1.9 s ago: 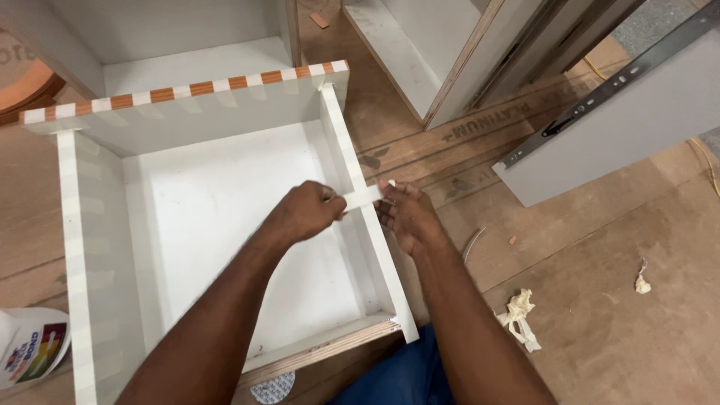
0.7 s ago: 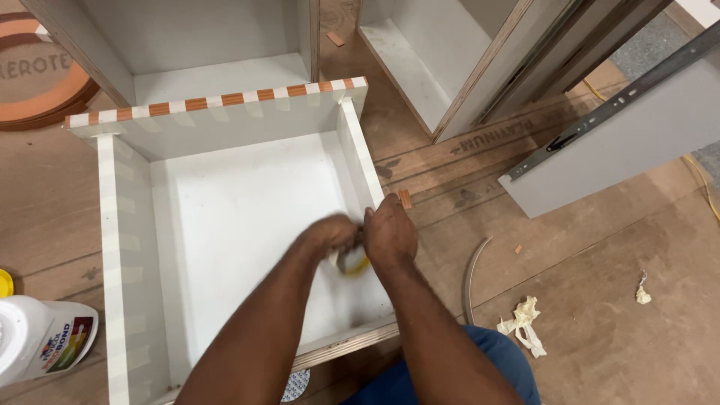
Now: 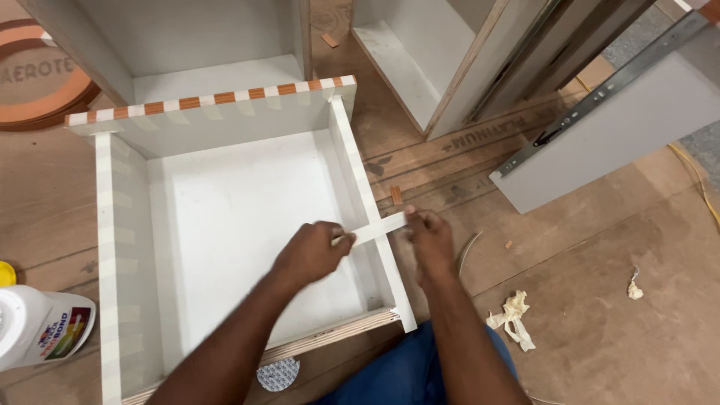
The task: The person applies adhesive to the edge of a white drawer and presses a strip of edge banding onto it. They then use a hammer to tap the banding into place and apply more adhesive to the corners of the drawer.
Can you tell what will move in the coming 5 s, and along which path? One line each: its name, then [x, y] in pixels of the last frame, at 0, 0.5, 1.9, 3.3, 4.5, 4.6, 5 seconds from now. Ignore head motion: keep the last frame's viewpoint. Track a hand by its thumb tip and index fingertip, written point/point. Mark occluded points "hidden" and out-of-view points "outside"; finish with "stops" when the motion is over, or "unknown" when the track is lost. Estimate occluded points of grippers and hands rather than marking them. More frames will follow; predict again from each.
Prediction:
masking tape roll with yellow core: hidden hidden [358, 257] [368, 284] [349, 283] [349, 282] [353, 290]
left hand: [358, 241]/[353, 243] [368, 233]/[350, 250] [375, 235]/[373, 241] [376, 298]/[375, 289] [376, 257]/[350, 279] [377, 257]/[351, 279] [364, 264]/[357, 281]
right hand: [407, 207]/[403, 219] [380, 219]/[368, 224] [369, 230]/[390, 221] [381, 257]/[383, 266] [406, 237]/[394, 248] [377, 257]/[385, 262] [369, 257]/[391, 246]

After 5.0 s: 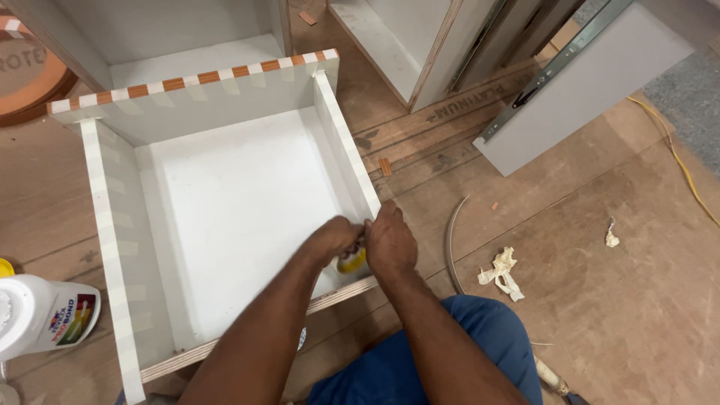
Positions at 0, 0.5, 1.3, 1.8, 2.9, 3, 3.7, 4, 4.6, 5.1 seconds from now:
masking tape roll with yellow core: [351, 259] [379, 220] [358, 252] [348, 267] [323, 247] [316, 250] [353, 240] [400, 250] [363, 258] [376, 263]
left hand: [360, 233]/[354, 250] [379, 234]/[386, 227] [374, 245]/[359, 262] [382, 244]/[356, 265] [332, 248]/[318, 242] [335, 251]/[321, 245] [368, 264]/[368, 255] [400, 263]/[397, 260] [373, 259]/[364, 262] [391, 256]/[363, 263]
right hand: [365, 223]/[385, 211] [390, 226]/[388, 212] [391, 231]/[384, 233] [393, 234]/[400, 239] [392, 256]/[407, 257] [388, 253]/[405, 251] [423, 235]/[424, 216] [426, 225]/[422, 237] [403, 237]/[406, 240] [402, 238]/[395, 241]

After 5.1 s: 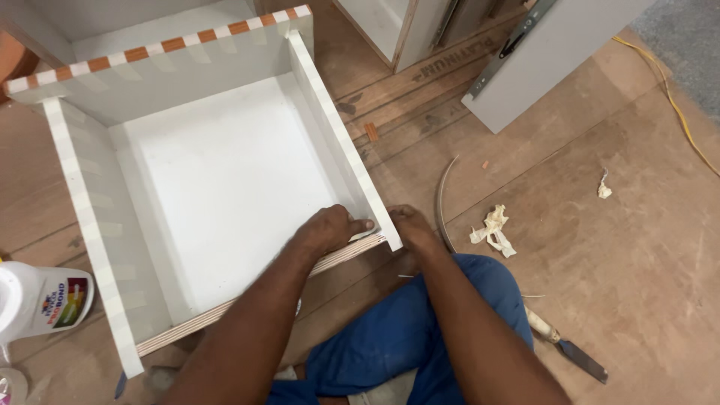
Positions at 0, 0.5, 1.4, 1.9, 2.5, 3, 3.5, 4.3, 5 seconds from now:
white wooden drawer: [208, 182] [208, 182] [208, 182] [208, 182] [208, 182] [208, 182] [208, 182] [229, 205] [219, 195]
masking tape roll with yellow core: [360, 233] [336, 244] [269, 178] stops
flat glue spreader: hidden hidden hidden outside outside outside outside [39, 321] [94, 378]
left hand: [375, 225]/[348, 235] [356, 223]/[344, 236] [239, 285]/[240, 275] outside outside outside outside [45, 370]/[62, 354] [137, 401]/[140, 377]
right hand: [386, 207]/[380, 210] [366, 225]/[380, 207] [338, 217]/[367, 160] [313, 241]/[326, 239] [325, 230]/[332, 231] [303, 262]/[309, 246] [308, 276]/[310, 256] [303, 267]/[302, 262] [257, 312]/[270, 291]

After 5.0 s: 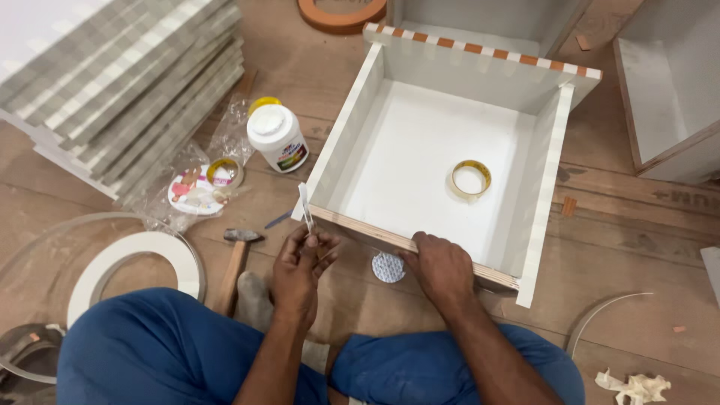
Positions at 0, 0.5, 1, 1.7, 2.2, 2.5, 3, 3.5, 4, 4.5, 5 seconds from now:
flat glue spreader: [306, 208] [309, 217] [320, 220] [312, 221] [314, 226] [310, 222] [346, 244] [350, 230] [326, 225] [372, 236] [361, 236]
left hand: [314, 239]/[319, 230] [315, 243]/[305, 230] [324, 245]/[314, 222] [310, 250]/[308, 230] [314, 252]/[309, 230] [306, 247]/[304, 228] [336, 267]/[335, 245] [338, 252]/[338, 232] [325, 252]/[323, 230] [371, 266]/[365, 242] [356, 259]/[354, 235]
right hand: [401, 255]/[419, 250] [365, 266]/[365, 219] [478, 328]/[493, 295] [471, 316]/[473, 294] [475, 312]/[476, 298] [478, 313]/[478, 297] [483, 310]/[481, 297] [489, 308]/[485, 295] [492, 308]/[488, 297] [502, 311]/[494, 299] [503, 310]/[495, 298]

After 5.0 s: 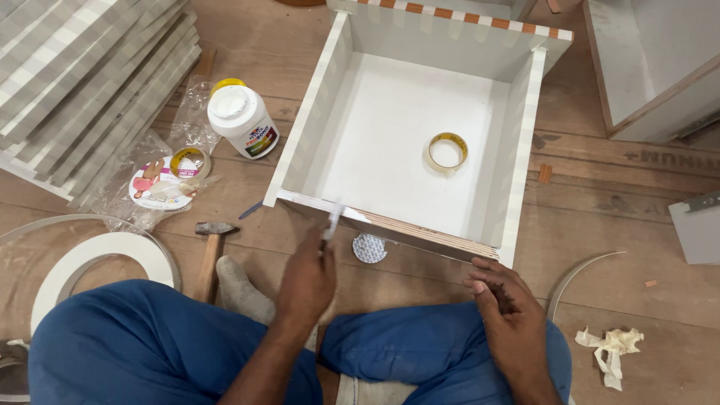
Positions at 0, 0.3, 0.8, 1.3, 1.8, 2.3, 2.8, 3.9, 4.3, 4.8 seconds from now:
flat glue spreader: [333, 220] [375, 218] [334, 223] [398, 239] [393, 240] [436, 267] [459, 255] [431, 228] [483, 269] [472, 259]
left hand: [329, 244]/[325, 220] [374, 252]/[369, 223] [329, 247]/[325, 226] [393, 271]/[390, 246] [389, 270]/[385, 245] [413, 298]/[415, 271] [447, 293]/[447, 263] [422, 262]/[420, 237] [464, 299]/[464, 272] [458, 291]/[459, 264]
right hand: [478, 285]/[471, 273] [484, 283]/[476, 271] [488, 284]/[479, 271] [497, 279]/[486, 269] [506, 276]/[495, 266] [547, 283]/[531, 272] [561, 311]/[551, 300] [569, 306]/[555, 297] stops

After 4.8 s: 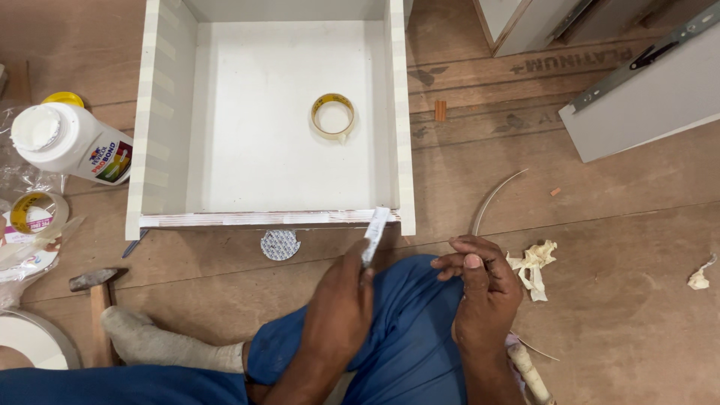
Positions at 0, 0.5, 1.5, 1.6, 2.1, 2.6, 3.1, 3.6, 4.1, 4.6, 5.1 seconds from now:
flat glue spreader: [375, 233] [383, 229] [386, 231] [388, 230] [371, 231] [249, 231] [278, 244] [186, 216] [254, 230] [159, 225] [161, 248]
left hand: [367, 271]/[363, 241] [371, 271]/[369, 241] [370, 262]/[372, 235] [374, 264]/[374, 235] [362, 272]/[360, 238] [260, 263]/[245, 237] [268, 284]/[266, 253] [174, 249]/[174, 223] [247, 266]/[246, 232] [173, 258]/[150, 232] [166, 281]/[158, 255]

